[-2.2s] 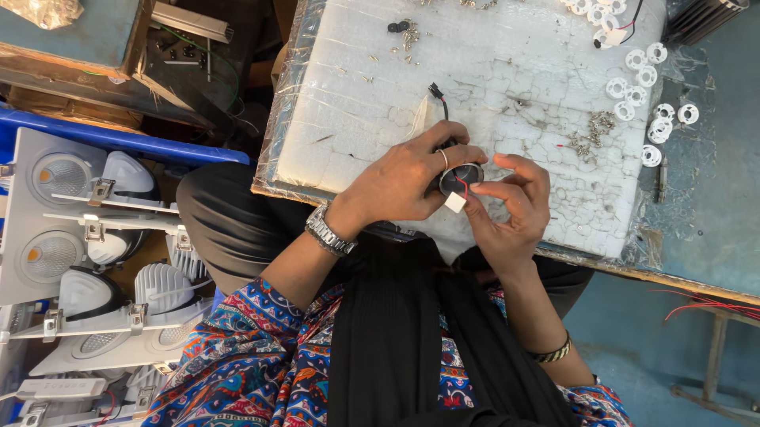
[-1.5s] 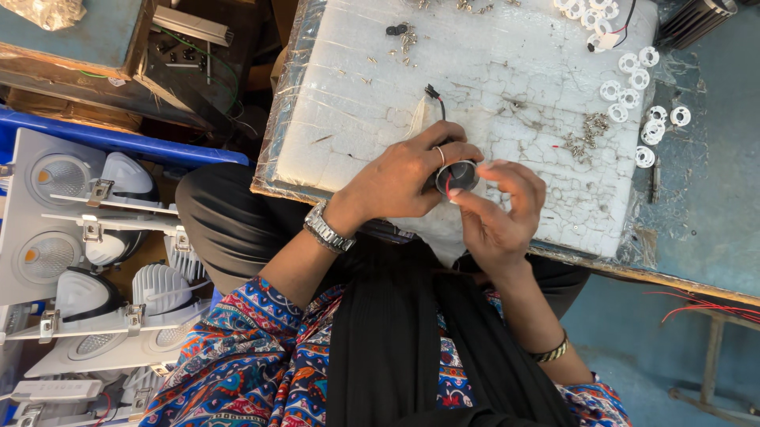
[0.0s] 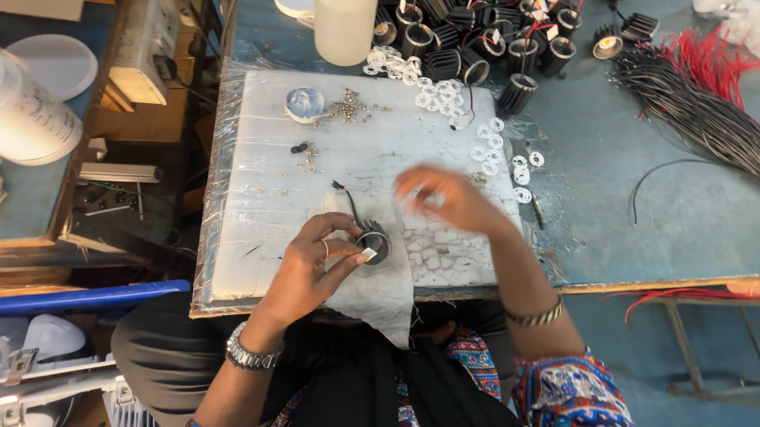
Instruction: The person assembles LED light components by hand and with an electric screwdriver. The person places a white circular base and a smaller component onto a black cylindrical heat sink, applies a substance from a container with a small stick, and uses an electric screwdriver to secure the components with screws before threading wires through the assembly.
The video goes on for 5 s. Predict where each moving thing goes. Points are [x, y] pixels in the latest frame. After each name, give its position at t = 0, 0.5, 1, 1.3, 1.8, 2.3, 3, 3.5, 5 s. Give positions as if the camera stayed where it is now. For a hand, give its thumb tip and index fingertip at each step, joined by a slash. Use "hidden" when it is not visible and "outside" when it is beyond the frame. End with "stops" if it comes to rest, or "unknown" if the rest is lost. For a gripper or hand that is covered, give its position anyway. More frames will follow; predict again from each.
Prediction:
white circular LED holder: [495, 141] [493, 138] [453, 145] [393, 202] [387, 214] [367, 216] [370, 222] [366, 224] [374, 232]
left hand: [363, 263]/[362, 253] [373, 258]/[369, 250] [374, 250]/[369, 243] [371, 250]/[367, 240] [372, 245]/[367, 236] [364, 228]/[357, 221] [366, 226]/[359, 216] [366, 223]/[359, 224] [371, 240]/[365, 232]
right hand: [409, 205]/[401, 196] [487, 142]/[501, 130] [459, 144]/[459, 142] [412, 202]/[401, 192] [392, 212]/[388, 196] [382, 215]/[375, 207] [380, 228]/[377, 211] [371, 234]/[372, 212] [380, 227]/[377, 223]

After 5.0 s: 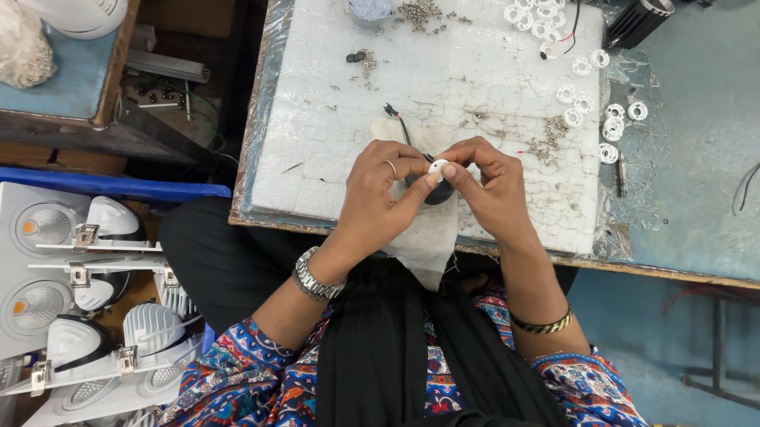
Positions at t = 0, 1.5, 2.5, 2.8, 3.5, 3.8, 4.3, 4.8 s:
black cylindrical heat sink with wired LED: [436, 190] [434, 188] [416, 184] [403, 168] stops
white circular LED holder: [438, 171] [440, 192] [426, 167] [402, 146] [402, 146] [405, 146] stops
small applicator stick: [390, 17] [390, 17] [390, 17] [390, 17] [390, 17] [389, 15] [386, 4] [383, 2]
left hand: [434, 178]/[429, 169] [426, 200]/[426, 187] [410, 183]/[408, 156] [390, 161]/[397, 162] [393, 159]/[397, 158] [398, 159]/[402, 158] stops
right hand: [444, 167]/[441, 162] [445, 191]/[442, 185] [428, 160]/[428, 174] [405, 130]/[399, 146] [420, 3]/outside [398, 21]/[398, 7] [400, 0]/[402, 0] outside

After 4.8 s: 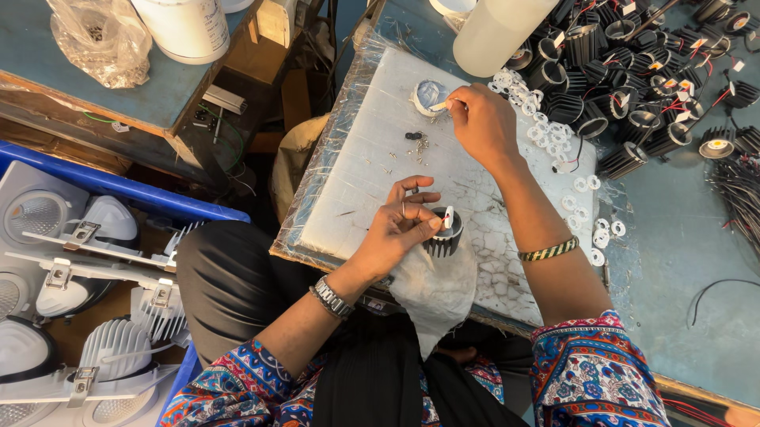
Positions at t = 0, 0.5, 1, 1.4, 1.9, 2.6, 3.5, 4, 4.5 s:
white circular LED holder: [448, 217] [448, 217] [447, 216] [447, 217] [447, 219] [444, 218] [432, 210] stops
small applicator stick: [441, 106] [441, 98] [438, 103] [454, 104] [447, 99] [460, 96] [451, 209] stops
left hand: [439, 226]/[440, 227] [438, 227]/[442, 228] [437, 225]/[441, 227] [439, 227]/[441, 227] [437, 230]/[441, 229] [435, 229]/[439, 228] [420, 220]/[426, 225] stops
right hand: [452, 104]/[452, 102] [455, 95]/[451, 96] [448, 99]/[447, 99] [468, 108]/[461, 103] [463, 102]/[456, 92] [474, 99]/[468, 95] [467, 211]/[464, 201] [460, 207]/[456, 199] [459, 208]/[453, 200]

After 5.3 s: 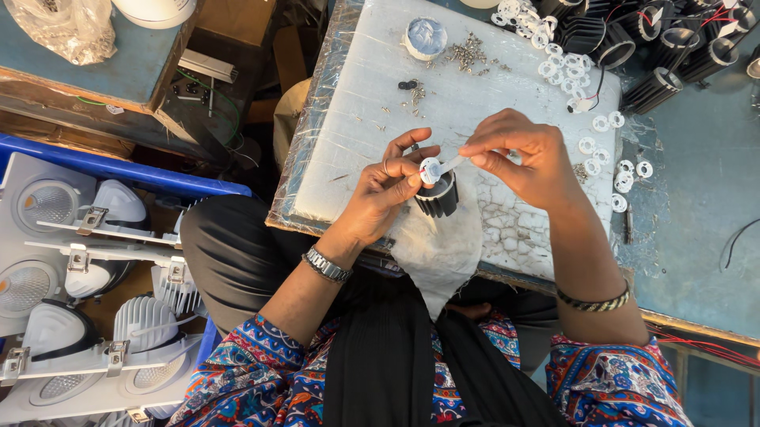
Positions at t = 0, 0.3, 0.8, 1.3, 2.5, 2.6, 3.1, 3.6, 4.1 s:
black cylindrical heat sink with wired LED: [436, 195] [436, 195] [439, 196] [445, 203] [452, 203] [450, 204] [441, 206] [441, 212] [447, 205]
white circular LED holder: [430, 171] [428, 171] [436, 175] [450, 192] [459, 202] [457, 200] [443, 206] hidden hidden
small applicator stick: [452, 163] [459, 160] [468, 88] [433, 58] hidden hidden hidden hidden hidden
left hand: [419, 180]/[426, 184] [419, 180]/[426, 184] [424, 186]/[428, 191] [439, 207]/[440, 205] [450, 212]/[448, 202] [448, 211]/[444, 203] [436, 212]/[422, 209] [433, 211]/[419, 205] [431, 203]/[427, 196]
right hand: [470, 160]/[465, 149] [481, 156]/[478, 145] [498, 97]/[495, 86] [441, 54]/[442, 50] [442, 228]/[465, 193] [440, 228]/[464, 196] [434, 231]/[450, 201] stops

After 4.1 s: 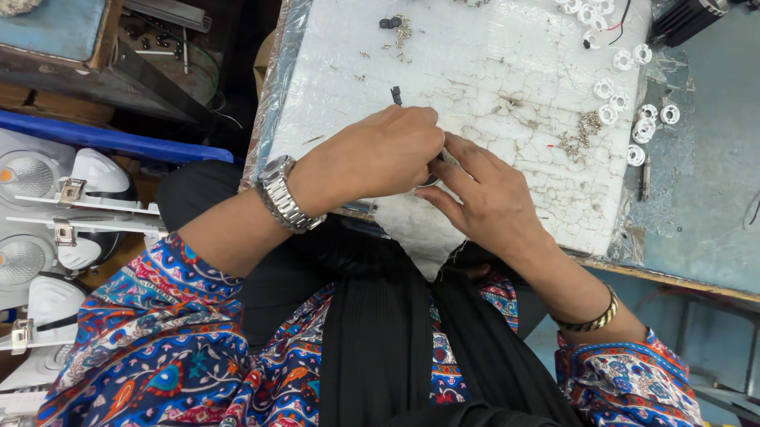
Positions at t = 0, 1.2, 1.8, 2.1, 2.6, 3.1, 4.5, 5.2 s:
black cylindrical heat sink with wired LED: [437, 166] [490, 131] [432, 173] [424, 160] [425, 158] [425, 161] stops
white cloth rag: [418, 223] [443, 190] [404, 115] stops
left hand: [420, 164]/[415, 157] [420, 211]/[427, 189] [387, 119]/[413, 111] [387, 88]/[409, 102] [388, 88]/[377, 100] [372, 83]/[362, 92] [385, 145]/[379, 123] [415, 203]/[413, 165]
right hand: [420, 192]/[434, 161] [503, 138]/[503, 143] [415, 190]/[440, 178] [408, 177]/[429, 164] [409, 175]/[432, 163] [408, 177]/[432, 163] [404, 178]/[422, 163] [402, 181]/[442, 145]

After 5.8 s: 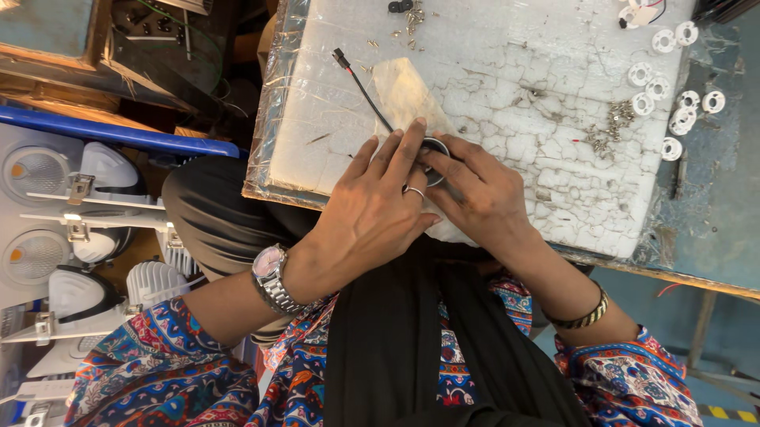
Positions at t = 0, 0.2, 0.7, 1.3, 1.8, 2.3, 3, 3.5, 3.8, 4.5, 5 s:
black cylindrical heat sink with wired LED: [430, 161] [428, 161] [426, 159] [427, 158] [419, 158] [419, 158] [458, 166] [454, 166] stops
white circular LED holder: [422, 157] [422, 157] [421, 155] [422, 156] [418, 153] [418, 154] [459, 163] [455, 162] [451, 165] [443, 166] [451, 163]
green electric screwdriver: hidden hidden hidden hidden hidden outside outside outside outside [750, 113] [717, 119]
left hand: [434, 220]/[418, 159] [429, 213]/[416, 163] [417, 202]/[422, 152] [421, 190]/[415, 158] [437, 180]/[419, 154] [435, 179]/[421, 151] [467, 190]/[459, 162] [467, 187]/[463, 158] [482, 195]/[475, 155] [466, 177]/[450, 178] [459, 196]/[451, 163]
right hand: [428, 182]/[428, 151] [425, 182]/[428, 145] [416, 181]/[445, 131] outside unknown

